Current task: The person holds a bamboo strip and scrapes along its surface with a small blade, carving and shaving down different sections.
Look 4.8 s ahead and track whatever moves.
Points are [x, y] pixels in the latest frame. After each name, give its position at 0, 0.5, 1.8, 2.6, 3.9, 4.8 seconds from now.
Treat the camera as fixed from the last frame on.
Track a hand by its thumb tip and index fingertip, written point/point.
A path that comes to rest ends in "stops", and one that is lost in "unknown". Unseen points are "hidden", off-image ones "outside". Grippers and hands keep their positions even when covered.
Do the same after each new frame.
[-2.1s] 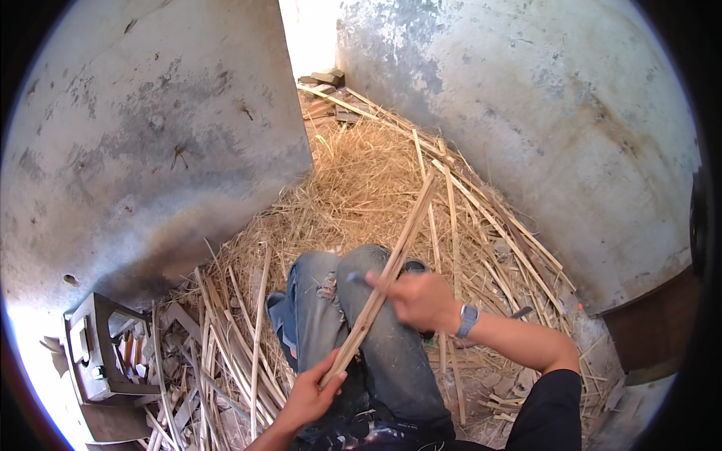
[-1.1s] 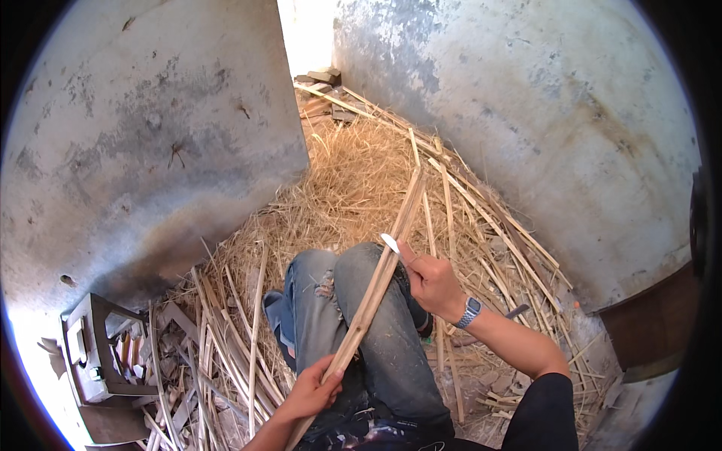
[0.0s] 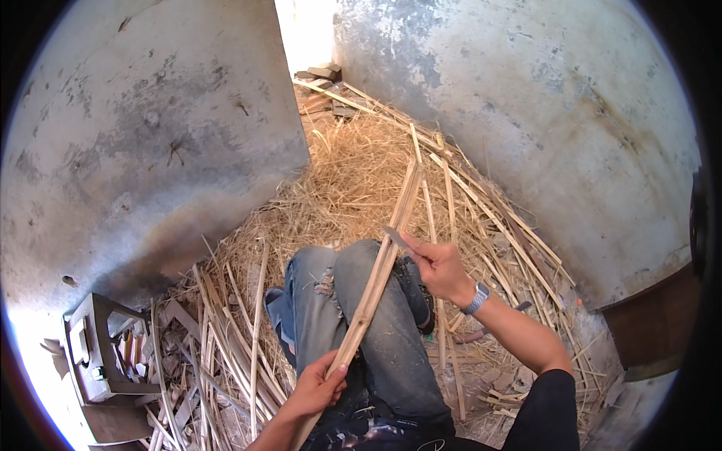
small knife with pink handle: [407, 248] [411, 235] [398, 253] [421, 206] [406, 234] [400, 208]
left hand: [347, 367]/[349, 353] [346, 363]/[347, 347] [347, 363]/[353, 355] [337, 379]/[342, 368] [343, 373]/[355, 371] [337, 376]/[348, 378]
right hand: [414, 258]/[395, 239] [417, 247]/[402, 229] [411, 257]/[376, 254] [424, 221]/[396, 222] [407, 254]/[380, 245] [407, 220]/[382, 211]

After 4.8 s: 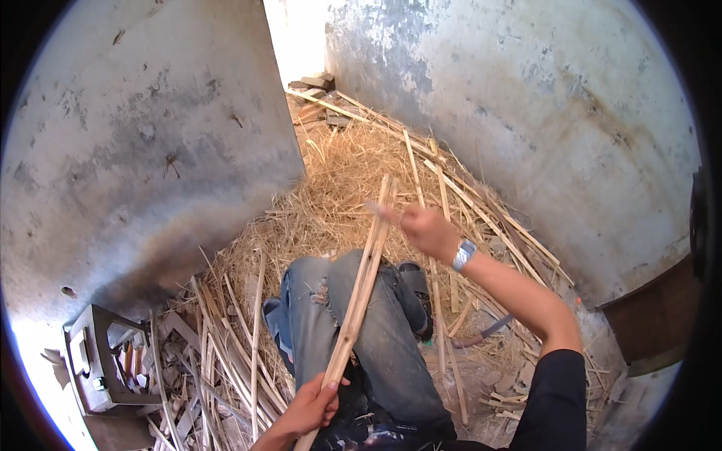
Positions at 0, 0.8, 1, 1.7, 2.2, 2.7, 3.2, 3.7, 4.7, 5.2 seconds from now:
small knife with pink handle: [393, 215] [386, 228] [416, 190] [438, 184] [430, 198] [411, 221] [415, 242] [412, 213] [419, 235] [418, 239]
left hand: [334, 384]/[346, 385] [327, 382]/[341, 387] [329, 381]/[342, 387] [325, 399]/[338, 402] [327, 396]/[334, 394] [326, 391]/[329, 391] [328, 385]/[330, 383] [329, 383]/[330, 380] [333, 376]/[329, 373] [335, 372]/[333, 370]
right hand: [400, 227]/[375, 218] [405, 217]/[383, 210] [424, 195]/[400, 190] [424, 180]/[423, 170] [412, 199]/[414, 194] [394, 232]/[406, 241] [408, 265]/[413, 267] [396, 222]/[399, 230] [399, 243]/[403, 241] [400, 239]/[402, 230]

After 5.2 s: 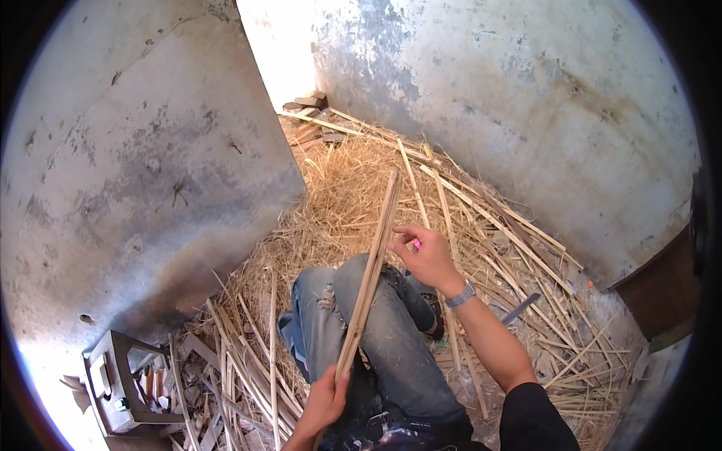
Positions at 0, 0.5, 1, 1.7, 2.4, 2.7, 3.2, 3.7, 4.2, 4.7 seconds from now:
long bamboo strip: [361, 310] [363, 309] [351, 301] [342, 291] [372, 287] [376, 283] [386, 287] [370, 294] stops
small knife with pink handle: [413, 241] [420, 239] [395, 293] [386, 309] [405, 285] [456, 246] [419, 270] [386, 295] [389, 261] [379, 285]
left hand: [347, 374]/[345, 373] [347, 373]/[351, 370] [343, 363]/[352, 361] [341, 343]/[349, 338] [365, 333]/[372, 326] [369, 327]/[382, 322] [360, 366]/[368, 362] [366, 343]/[372, 347] [364, 352]/[370, 358] [366, 351]/[371, 357]
right hand: [395, 243]/[397, 234] [397, 244]/[403, 241] [386, 297]/[386, 289] [366, 314]/[370, 308] [385, 288]/[389, 289] [416, 266]/[424, 257] [401, 261]/[407, 274] [383, 300]/[405, 301] [383, 271]/[405, 270] [377, 282]/[398, 284]

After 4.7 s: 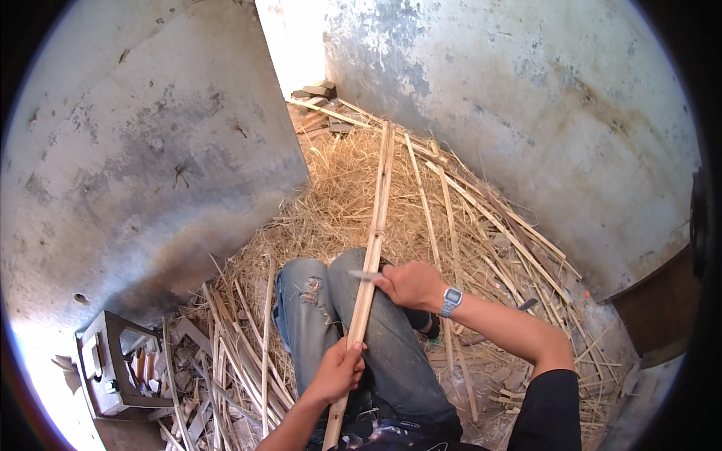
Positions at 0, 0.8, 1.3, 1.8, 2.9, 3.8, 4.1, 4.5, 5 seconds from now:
long bamboo strip: [367, 284] [381, 293] [382, 291] [371, 292] [377, 296] stops
small knife with pink handle: [378, 277] [427, 220] [413, 242] [435, 228] [429, 252] [392, 288] [393, 281] [424, 222] [389, 304]
left hand: [360, 344]/[366, 351] [368, 356]/[376, 361] [368, 357]/[375, 362] [359, 353]/[369, 359] [356, 369]/[366, 369] [365, 352]/[372, 355] [362, 357]/[370, 361] [356, 379]/[363, 381] [355, 381]/[364, 383]
right hand: [377, 274]/[397, 278] [443, 214]/[422, 230] [392, 245]/[400, 243] [430, 227]/[424, 235] [434, 259]/[431, 255] [390, 294]/[411, 295] [391, 291]/[413, 290] [418, 225]/[429, 242] [387, 312]/[412, 311]

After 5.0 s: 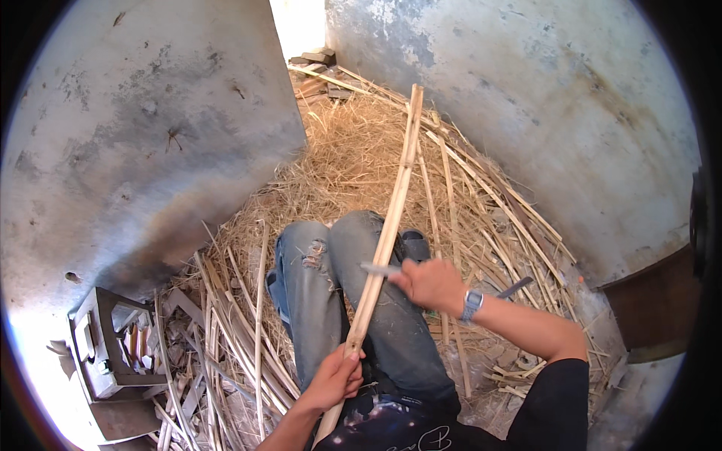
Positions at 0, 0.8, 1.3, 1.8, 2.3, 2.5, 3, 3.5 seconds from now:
small knife with pink handle: [390, 273] [408, 180] [374, 305] [400, 191] [374, 307] [372, 309] [406, 190] [374, 291]
left hand: [355, 353]/[364, 356] [348, 361]/[358, 369] [351, 325]/[363, 338] [334, 379]/[344, 393] [352, 334]/[362, 349] [348, 340]/[359, 353] [338, 375]/[351, 390] [352, 347]/[362, 362]
right hand: [389, 280]/[414, 280] [410, 184]/[425, 202] [375, 307]/[400, 307] [401, 194]/[420, 215] [373, 312]/[401, 308] [372, 316]/[399, 307] [402, 196]/[425, 208] [377, 295]/[405, 298]

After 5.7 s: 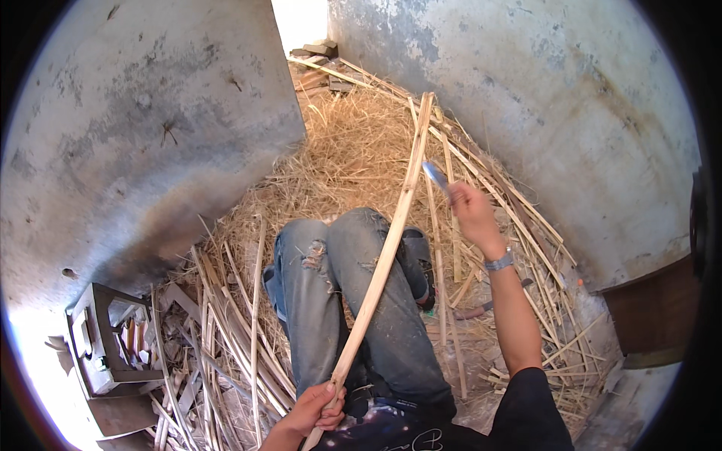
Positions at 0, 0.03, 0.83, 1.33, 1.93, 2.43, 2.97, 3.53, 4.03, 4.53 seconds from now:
long bamboo strip: [382, 271] [382, 270] [377, 269] [368, 274] [372, 275] [372, 273] [375, 268] [377, 269] [376, 273] [382, 263]
small knife with pink handle: [443, 185] [437, 192] [369, 294] [379, 247] [375, 242] [378, 263] [372, 286] [415, 193] [399, 197] [362, 322]
left hand: [330, 384]/[343, 398] [329, 384]/[342, 398] [336, 353]/[339, 369] [336, 348]/[336, 368] [339, 342]/[344, 365] [342, 334]/[347, 357] [346, 330]/[349, 351] [337, 344]/[340, 368] [331, 356]/[335, 380] [346, 336]/[352, 359]
right hand: [452, 185]/[447, 198] [442, 190]/[441, 202] [379, 290]/[389, 293] [384, 248]/[393, 256] [381, 245]/[387, 251] [384, 270]/[395, 277] [385, 294]/[370, 288] [416, 191]/[424, 206] [402, 200]/[414, 216] [370, 319]/[389, 325]

